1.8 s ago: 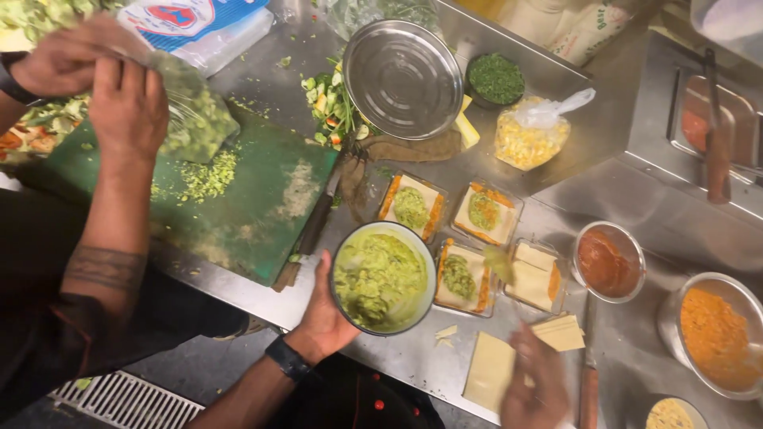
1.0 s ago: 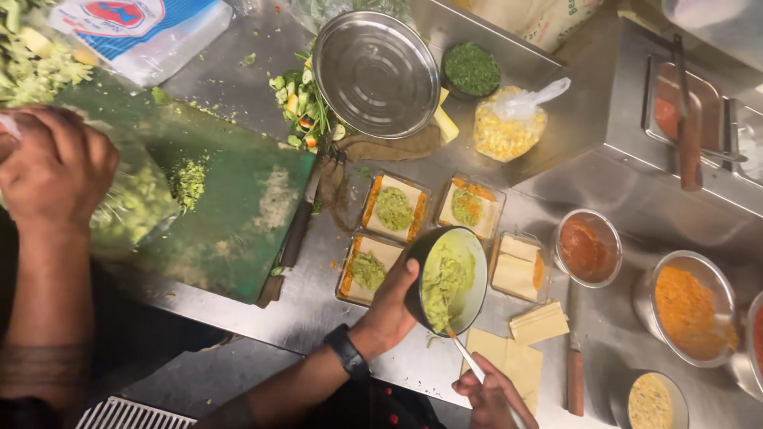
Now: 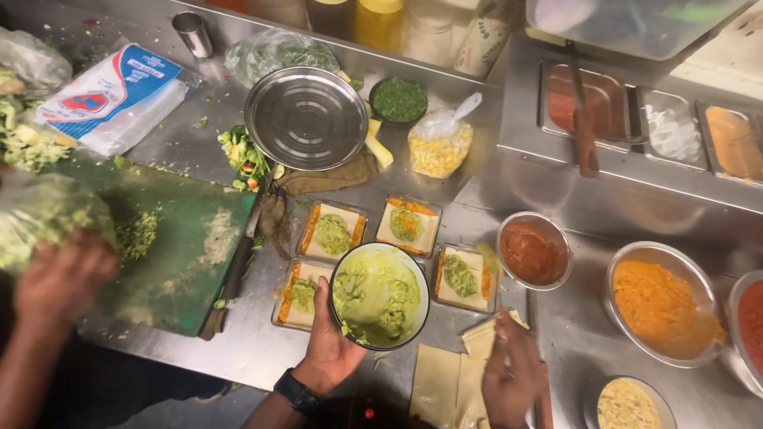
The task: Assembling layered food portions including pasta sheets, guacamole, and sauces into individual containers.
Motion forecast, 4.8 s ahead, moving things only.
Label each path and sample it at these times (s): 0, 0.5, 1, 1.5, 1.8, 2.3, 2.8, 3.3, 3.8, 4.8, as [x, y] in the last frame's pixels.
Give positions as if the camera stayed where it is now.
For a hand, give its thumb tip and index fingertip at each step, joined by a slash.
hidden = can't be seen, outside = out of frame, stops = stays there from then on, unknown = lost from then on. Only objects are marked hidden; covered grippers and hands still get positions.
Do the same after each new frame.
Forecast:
bowl of guacamole: [379, 296] [435, 332] [548, 373] [506, 381] [357, 355] [218, 316] [208, 258] [209, 237] [200, 247] [193, 250]
metal spoon: [497, 296] [470, 349] [547, 402] [508, 392] [469, 295] [366, 249] [355, 249] [391, 257] [351, 227] [375, 225]
left hand: [319, 278]/[370, 272] [367, 296]/[414, 300] [471, 316]/[499, 323] [432, 327]/[467, 333] [301, 331]/[351, 319] [174, 320]/[232, 301] [185, 261]/[242, 255] [198, 245]/[248, 240] [187, 254]/[242, 246] [168, 257]/[227, 249]
right hand: [498, 335]/[499, 315] [487, 389]/[483, 364] outside outside/[529, 404] [490, 319]/[478, 301] [376, 253]/[369, 250] [372, 250]/[366, 248] [408, 273]/[400, 265] [366, 256]/[363, 239] [394, 233]/[388, 225]

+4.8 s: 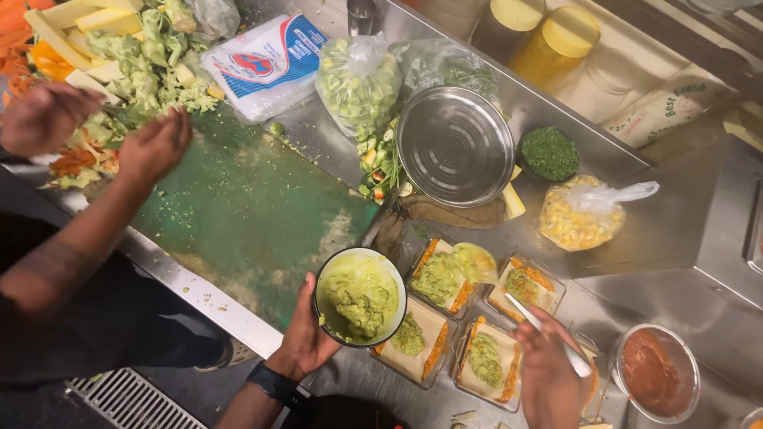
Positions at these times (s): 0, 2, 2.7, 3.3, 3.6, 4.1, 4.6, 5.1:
bowl of guacamole: [360, 297] hidden hidden outside stops
metal spoon: [522, 310] [531, 337] [471, 293] [463, 298] [463, 292] [470, 313] [467, 321] [448, 300]
left hand: [308, 273]/[356, 275] [339, 340]/[343, 334] [349, 344]/[350, 337] stops
right hand: [549, 333]/[535, 315] [539, 348]/[521, 346] [496, 307]/[486, 296] [479, 314]/[473, 302] [476, 308]/[472, 297] [483, 325]/[480, 313] [475, 334]/[471, 319] [466, 325]/[458, 309]

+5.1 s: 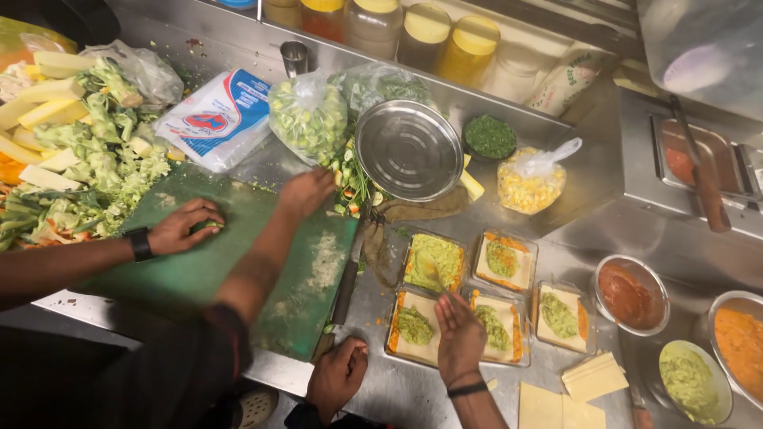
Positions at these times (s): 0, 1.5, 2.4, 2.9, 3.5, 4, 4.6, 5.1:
metal spoon: [444, 290] [464, 352] [456, 373] [456, 376] [454, 355] [449, 360] [714, 409] [674, 385]
right hand: [466, 307]/[455, 295] [488, 371]/[475, 357] [478, 386]/[464, 373] [481, 386]/[465, 375] [467, 370]/[456, 356] [465, 380]/[452, 365] [726, 427]/[724, 415] outside/[699, 423]

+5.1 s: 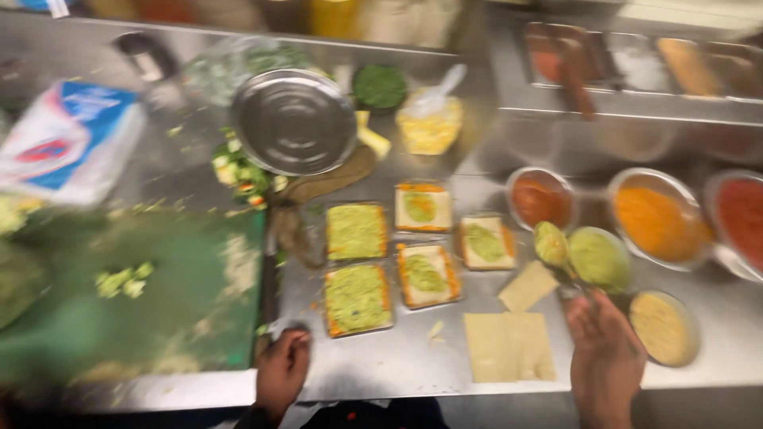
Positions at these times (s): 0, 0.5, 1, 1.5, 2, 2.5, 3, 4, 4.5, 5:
metal spoon: [572, 276] [436, 309] [455, 292] [466, 299] [437, 300] [473, 305] [481, 308] [523, 257] [514, 249] [551, 258]
left hand: [304, 343]/[305, 337] [303, 346]/[302, 338] [307, 344]/[305, 338] [306, 344]/[304, 337] [306, 342]/[304, 336] [308, 338]/[306, 333] [309, 335]/[306, 331] [312, 329]/[310, 325] [315, 323]/[313, 321] [298, 325]/[297, 324]
right hand: [609, 317]/[596, 301] [448, 340]/[440, 326] [472, 309]/[464, 300] [480, 312]/[473, 300] [458, 313]/[449, 303] [495, 315]/[482, 305] [490, 325]/[481, 312] [535, 268]/[527, 257] [528, 259]/[523, 249] [565, 270]/[551, 262]

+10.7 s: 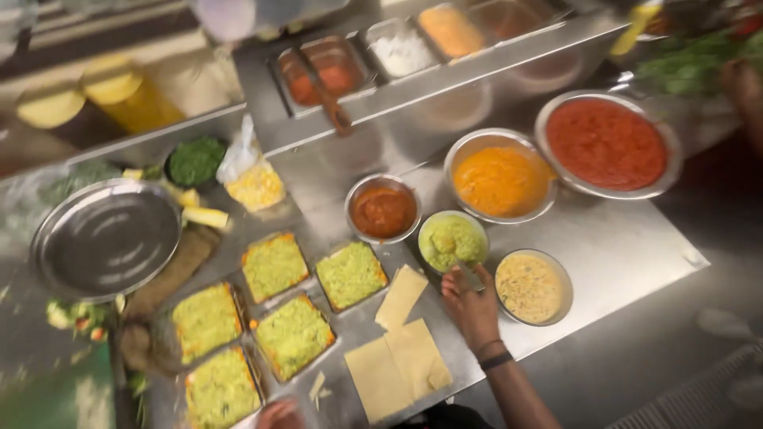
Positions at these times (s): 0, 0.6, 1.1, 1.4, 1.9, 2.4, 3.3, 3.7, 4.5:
metal spoon: [466, 273] [450, 280] stops
pasta sheet: [418, 357] [418, 357] [376, 383] [369, 389] [360, 394] [350, 403] [334, 303] [329, 283] [317, 294]
right hand: [464, 274]/[466, 266] [390, 371]/[382, 350] [369, 365]/[366, 345] [363, 368]/[352, 350] [348, 372]/[344, 363] [374, 402]/[370, 383] [380, 295]/[376, 296] [363, 287]/[370, 287] [387, 319]/[382, 302]

